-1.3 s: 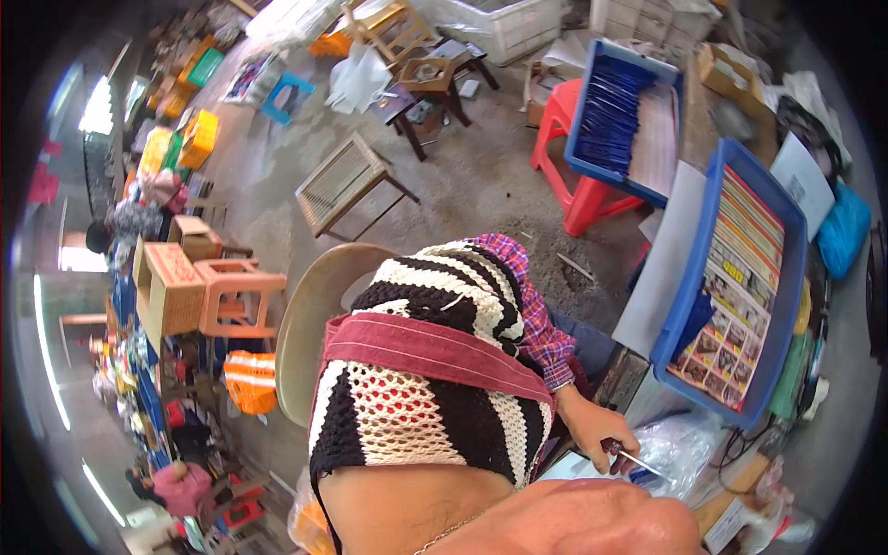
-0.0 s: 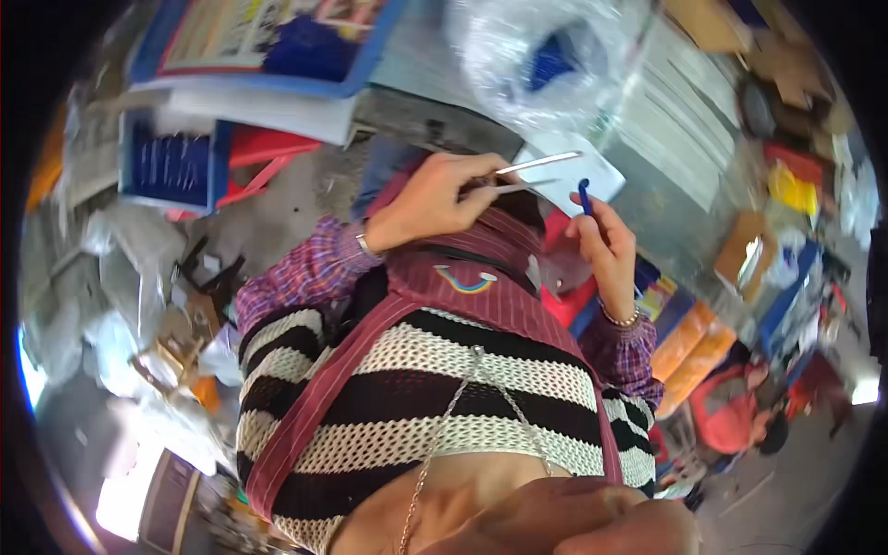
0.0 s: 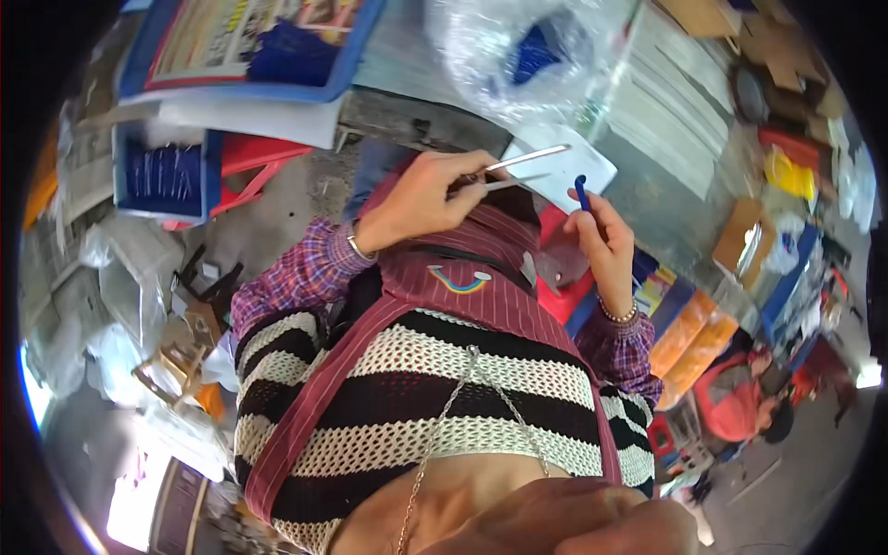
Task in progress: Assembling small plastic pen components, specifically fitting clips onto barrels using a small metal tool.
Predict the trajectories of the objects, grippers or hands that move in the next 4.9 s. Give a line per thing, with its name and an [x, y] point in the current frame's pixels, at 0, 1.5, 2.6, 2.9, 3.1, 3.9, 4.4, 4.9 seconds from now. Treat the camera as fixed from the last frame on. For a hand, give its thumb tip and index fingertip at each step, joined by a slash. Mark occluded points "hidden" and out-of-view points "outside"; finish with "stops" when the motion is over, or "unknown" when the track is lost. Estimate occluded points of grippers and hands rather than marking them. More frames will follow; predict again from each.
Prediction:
blue plastic pen barrel with clip: [584, 200] [555, 217] [556, 213] [559, 200] [565, 203] [595, 217] [583, 243] [560, 237]
red-handled screwdriver: [505, 162] [536, 218] [531, 218] [521, 202] [535, 200] [659, 94] [743, 21] [697, 55]
thin grey metal pick tool: [506, 182] [543, 222] hidden hidden hidden [649, 100] hidden hidden
left hand: [484, 188]/[501, 175] [518, 230]/[521, 216] [513, 228]/[523, 210] [508, 217]/[517, 198] [513, 215]/[521, 195] [620, 110]/[646, 88] outside [722, 71]/[736, 75]
right hand: [584, 212]/[576, 192] [555, 232]/[553, 232] [557, 229]/[559, 220] [578, 218]/[579, 203] [578, 221]/[578, 207] [590, 220]/[594, 198] [582, 249]/[585, 234] [563, 245]/[560, 230]

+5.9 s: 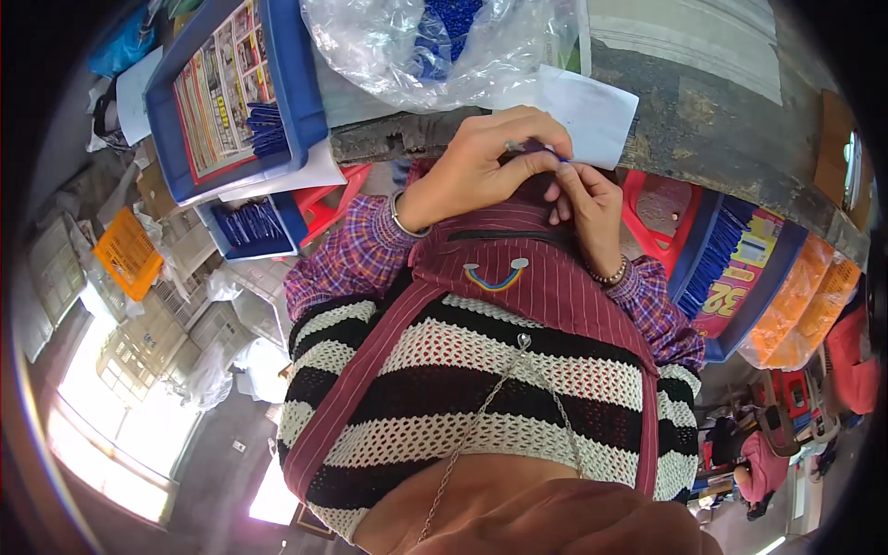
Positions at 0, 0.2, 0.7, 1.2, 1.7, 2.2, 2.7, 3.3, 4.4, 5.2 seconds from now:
blue plastic pen barrel with clip: [559, 158] [561, 154] [552, 135] [564, 156] [576, 160] [573, 161] [570, 158] [566, 160] [554, 156] [561, 161]
red-handled screwdriver: [519, 146] [481, 147] [525, 202] [496, 106] [522, 108] [505, 151] [500, 152] [513, 149] [490, 99] [538, 127]
left hand: [550, 162]/[559, 150] [541, 166]/[551, 159] [545, 194]/[569, 192] [535, 147]/[542, 130] [526, 144]/[536, 130] [467, 174]/[491, 141] [449, 178]/[481, 151] [456, 175]/[494, 143] [533, 144]/[543, 142] [556, 153]/[562, 144]
right hand: [562, 170]/[548, 167] [558, 169]/[542, 168] [558, 172]/[542, 176] [572, 164]/[548, 169] [585, 160]/[574, 175] [585, 162]/[569, 174] [582, 164]/[564, 172] [572, 169]/[554, 176] [559, 162]/[545, 167] [555, 161]/[539, 162]

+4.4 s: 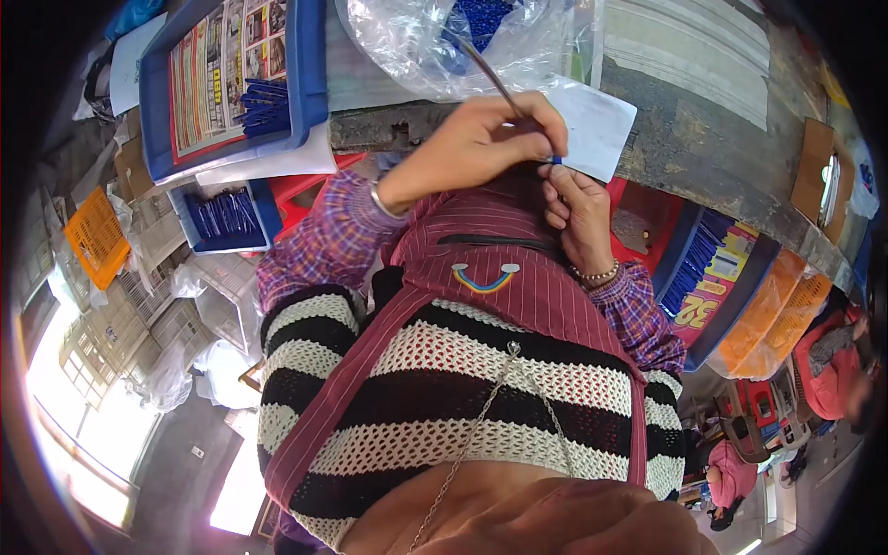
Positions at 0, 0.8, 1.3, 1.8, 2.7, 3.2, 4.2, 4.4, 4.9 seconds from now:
blue plastic pen barrel with clip: [556, 161] [561, 167] [563, 170] [557, 191] [563, 178] [568, 176] [563, 177] [563, 176] [595, 153]
red-handled screwdriver: [508, 99] [545, 132] [530, 101] [546, 123] [543, 121] [535, 113] [548, 125] [546, 125] [529, 145]
left hand: [545, 145]/[554, 144] [561, 158]/[567, 150] [537, 139]/[544, 131] [547, 162]/[549, 147] [547, 159]/[550, 146] [545, 154]/[550, 147] [548, 157]/[555, 143] [543, 158]/[553, 143] [496, 161]/[514, 135]
right hand: [556, 169]/[542, 173] [552, 168]/[536, 168] [572, 178]/[543, 179] [567, 191]/[535, 197] [563, 193]/[556, 171] [567, 193]/[565, 171] [570, 192]/[558, 170] [570, 191]/[559, 169] [597, 172]/[601, 152]

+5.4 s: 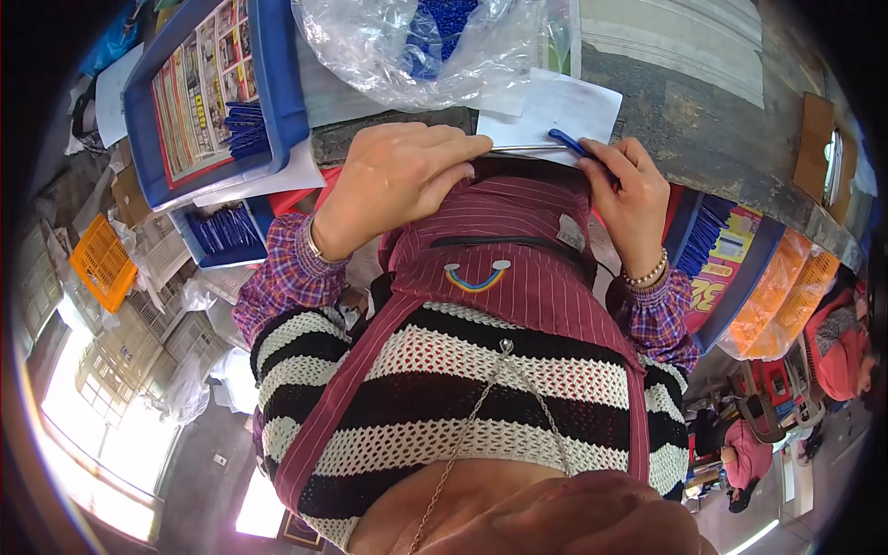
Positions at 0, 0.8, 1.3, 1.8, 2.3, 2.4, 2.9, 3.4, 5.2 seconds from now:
blue plastic pen barrel with clip: [579, 148] [578, 149] [574, 150] [572, 148] [580, 142] [580, 141] [587, 131] [585, 123] [538, 190]
red-handled screwdriver: [502, 147] [507, 148] [537, 150] [552, 158] [507, 156] [496, 160] [495, 150] [478, 114] [563, 74]
left hand: [463, 168]/[480, 145] [459, 168]/[487, 146] [480, 171]/[513, 150] [491, 183]/[521, 160] [476, 172]/[488, 152] [472, 175]/[483, 152] [478, 178]/[495, 141] [467, 153]/[468, 127] [543, 99]/[556, 70]
right hand: [587, 162]/[590, 147] [587, 163]/[592, 151] [584, 167]/[587, 155] [583, 165]/[585, 152] [585, 153]/[590, 144] [586, 153]/[590, 143] [586, 140]/[594, 127] [585, 136]/[592, 120] [533, 205]/[534, 185]

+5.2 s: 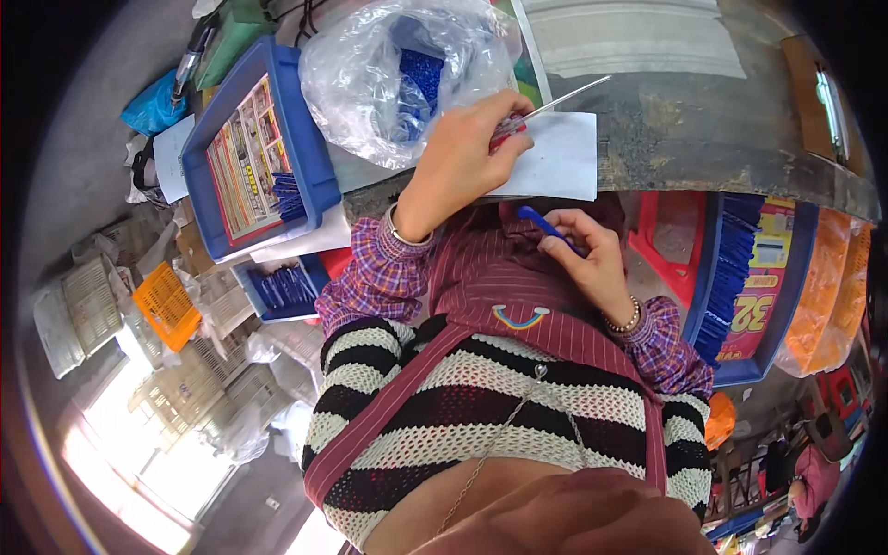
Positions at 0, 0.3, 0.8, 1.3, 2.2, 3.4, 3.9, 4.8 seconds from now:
blue plastic pen barrel with clip: [549, 229] [554, 221] [632, 176] [556, 224] [535, 204] [527, 199] [510, 175] [536, 220]
red-handled screwdriver: [537, 111] [527, 123] [523, 129] [527, 129] [535, 132] [452, 183] [475, 298] [505, 156]
left hand: [525, 140]/[530, 109] [519, 151]/[518, 120] [510, 158]/[512, 128] [515, 158]/[517, 128] [525, 161]/[526, 129] [496, 183]/[507, 171] [517, 223]/[531, 216] [510, 190]/[514, 174]
right hand: [546, 244]/[545, 226] [548, 235]/[547, 218] [629, 198]/[632, 175] [551, 234]/[550, 218] [538, 219]/[531, 212] [526, 212]/[518, 214] [526, 210]/[517, 212] [551, 221]/[520, 237]

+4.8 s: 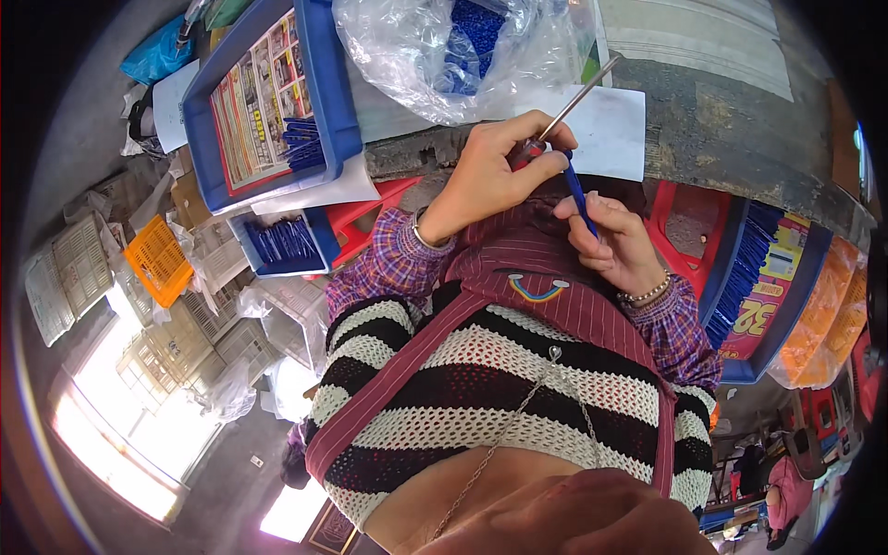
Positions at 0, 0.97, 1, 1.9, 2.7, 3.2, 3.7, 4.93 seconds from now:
blue plastic pen barrel with clip: [577, 194] [579, 189] [579, 189] [590, 182] [614, 187] [623, 175] [641, 165] [621, 146]
red-handled screwdriver: [554, 123] [565, 126] [565, 126] [576, 131] hidden hidden [760, 19] [589, 152]
thin grey metal pick tool: hidden hidden hidden hidden hidden hidden [728, 71] [594, 156]
left hand: [555, 159]/[560, 143] [558, 165]/[565, 150] [559, 166]/[565, 150] [565, 159]/[583, 140] unknown
right hand: [591, 197]/[557, 209] [588, 197]/[574, 178] [589, 197]/[576, 177] [592, 196]/[580, 184] [618, 197]/[603, 189] [627, 188]/[612, 179] [645, 175]/[630, 169] [626, 165]/[618, 161]

